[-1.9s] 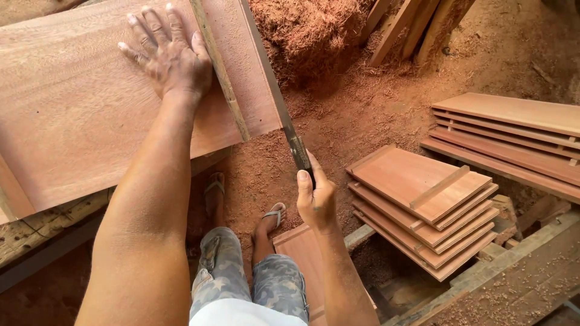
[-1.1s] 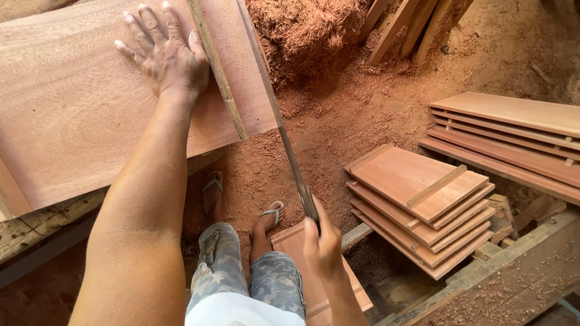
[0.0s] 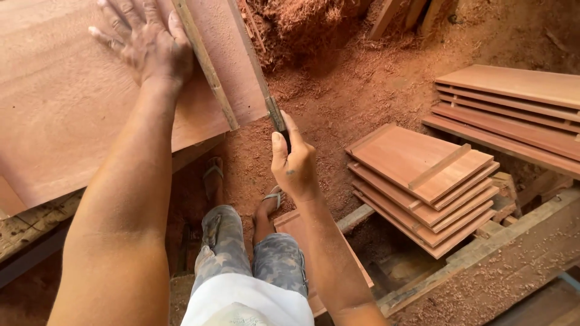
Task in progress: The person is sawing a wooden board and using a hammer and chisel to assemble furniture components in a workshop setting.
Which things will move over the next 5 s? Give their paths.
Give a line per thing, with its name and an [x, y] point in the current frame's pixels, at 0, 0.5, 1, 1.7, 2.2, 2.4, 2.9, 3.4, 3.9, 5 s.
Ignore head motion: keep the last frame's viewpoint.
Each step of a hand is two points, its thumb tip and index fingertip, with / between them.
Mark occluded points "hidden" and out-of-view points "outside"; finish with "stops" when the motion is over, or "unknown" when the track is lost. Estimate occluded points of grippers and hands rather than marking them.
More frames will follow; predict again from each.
hand saw: [259, 74] [282, 131] [268, 106] [261, 77] [261, 71] [260, 72] [263, 90] [281, 162] [271, 102] [281, 138]
wooden panel with two battens: [101, 83] [104, 90] [99, 85] [103, 86] [104, 90] [104, 86] [87, 89] [99, 84] [104, 92] [107, 86]
left hand: [169, 14]/outside [174, 16]/outside [174, 20]/outside [177, 22]/outside [183, 28]/outside [180, 26]/outside [190, 31]/outside [192, 29]/outside [191, 28]/outside [186, 19]/outside
right hand: [276, 132]/[282, 109] [301, 189]/[303, 166] [288, 171]/[291, 148] [281, 145]/[284, 122] [281, 134]/[284, 111] [278, 133]/[282, 110] [277, 162]/[283, 139] [300, 248]/[303, 224] [289, 168]/[295, 145] [300, 207]/[305, 184]

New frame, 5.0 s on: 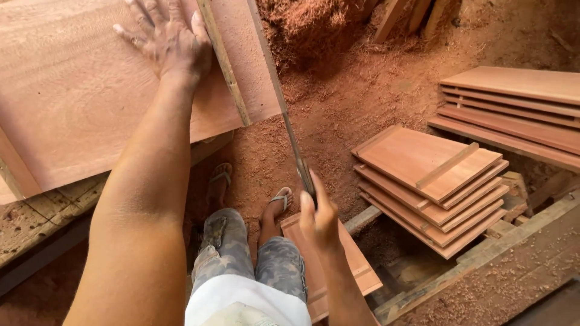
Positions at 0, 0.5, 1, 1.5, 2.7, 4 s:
hand saw: [288, 127] [284, 114] [290, 132] [305, 168] [262, 45] [283, 85]
wooden panel with two battens: [120, 77] [126, 86] [38, 133] hidden hidden hidden
left hand: [194, 11]/outside [186, 14]/outside [190, 18]/outside [190, 20]/outside [192, 26]/outside [200, 28]/outside
right hand: [307, 194]/[312, 172] [306, 177]/[311, 156] [314, 203]/[317, 182] [332, 245]/[335, 221] [290, 112]/[289, 90] [309, 156]/[311, 136]

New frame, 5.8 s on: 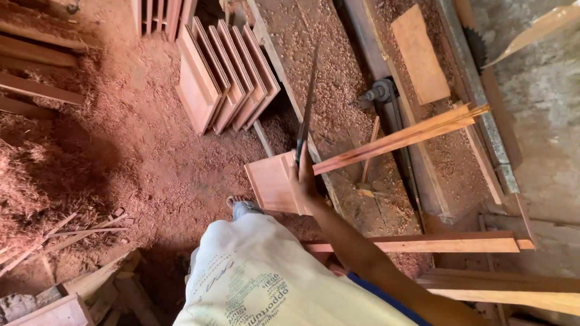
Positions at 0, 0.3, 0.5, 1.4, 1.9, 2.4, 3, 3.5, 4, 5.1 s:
hand saw: [308, 109] [301, 101] [350, 136] hidden hidden hidden hidden hidden [110, 312] [110, 312]
wooden panel with two battens: [50, 314] [50, 314] [50, 314] outside outside outside stops
claw hammer: hidden hidden hidden outside outside outside outside outside [186, 289] [124, 243]
right hand: [294, 163]/[304, 144] [294, 144]/[297, 125] [323, 162]/[336, 146] [142, 315]/[115, 299] outside outside outside unknown

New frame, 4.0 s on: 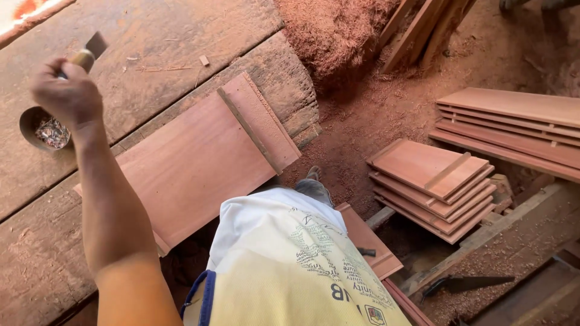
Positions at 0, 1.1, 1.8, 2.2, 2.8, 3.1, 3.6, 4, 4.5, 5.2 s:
claw hammer: [365, 252] [396, 196] [407, 192] [403, 185] [355, 172] [372, 167] [379, 170] [377, 172] [376, 171] [358, 172]
wood chisel: [80, 62] [319, 129] [317, 137] [317, 138] [305, 132] [299, 128] [311, 138] stops
left hand: [75, 76]/[70, 64] [311, 103]/[291, 92] [318, 122]/[309, 128] [318, 123]/[310, 129] [317, 130]/[309, 130] [304, 111]/[298, 117] [313, 121]/[306, 127] [315, 123]/[308, 128] [317, 123]/[308, 127] [315, 133]/[311, 133]
right hand: [364, 303]/[363, 307] [382, 208]/[382, 203] [391, 200]/[394, 198] [387, 191]/[390, 188] [344, 175]/[348, 146] [358, 178]/[366, 150] [369, 183]/[376, 155] [367, 184]/[373, 156] [368, 184]/[374, 156] [347, 180]/[350, 152]

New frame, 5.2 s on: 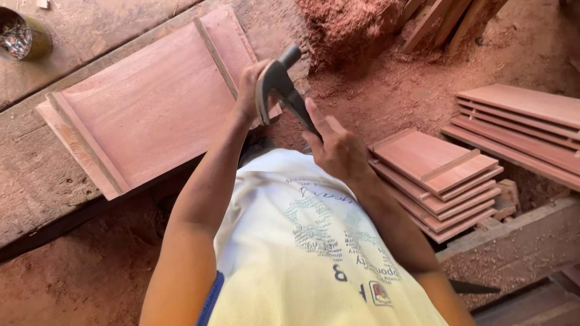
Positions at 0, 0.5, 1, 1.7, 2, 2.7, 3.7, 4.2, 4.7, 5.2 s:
wooden panel with two battens: [159, 102] [159, 102] [159, 102] [159, 102] [159, 102] [159, 102] [153, 103] [150, 85] stops
claw hammer: [295, 104] [324, 107] [329, 103] [319, 108] [321, 110] [413, 133] [346, 129] [342, 127] [345, 124] [346, 123]
wood chisel: [262, 65] [259, 64] [265, 72] [251, 57] [262, 66] [265, 84] [203, 131] [237, 27] [250, 41] [251, 44]
left hand: [283, 77]/[279, 76] [281, 58]/[271, 66] [286, 68]/[277, 74] [268, 45]/[264, 57] [284, 62]/[275, 72] [285, 78]/[276, 85] [244, 119]/[244, 115] [263, 22]/[252, 39] [275, 33]/[263, 47] [275, 35]/[265, 49]
right hand: [308, 135]/[314, 100] [326, 138]/[338, 107] [334, 135]/[349, 102] [321, 140]/[331, 107] [324, 139]/[336, 108] [340, 142]/[350, 116] [343, 150]/[358, 127] [341, 151]/[354, 126] [344, 148]/[356, 124] [345, 147]/[358, 122]

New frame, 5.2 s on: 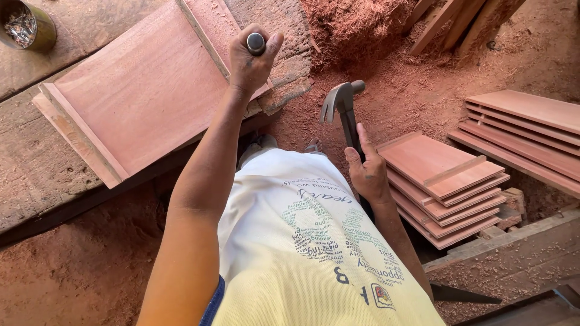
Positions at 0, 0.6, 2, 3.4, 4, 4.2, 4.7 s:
wooden panel with two battens: [152, 87] [152, 87] [152, 87] [152, 87] [122, 121] [149, 107] [204, 86]
claw hammer: [349, 125] [285, 82] [390, 100] [341, 167] [291, 130] [294, 136] [270, 118]
wood chisel: [256, 44] hidden [261, 51] [205, 187] [138, 242] [100, 213] [74, 163]
left hand: [280, 35]/[269, 49] [284, 50]/[278, 54] [284, 40]/[274, 53] [219, 184]/[208, 188] [152, 210]/[137, 206] [137, 189]/[137, 185] [111, 169]/[110, 160]
right hand: [347, 149]/[361, 124] [303, 118]/[307, 80] [367, 122]/[393, 81] [338, 185]/[351, 161] [310, 165]/[316, 154] [311, 168]/[320, 156] [297, 152]/[305, 136]

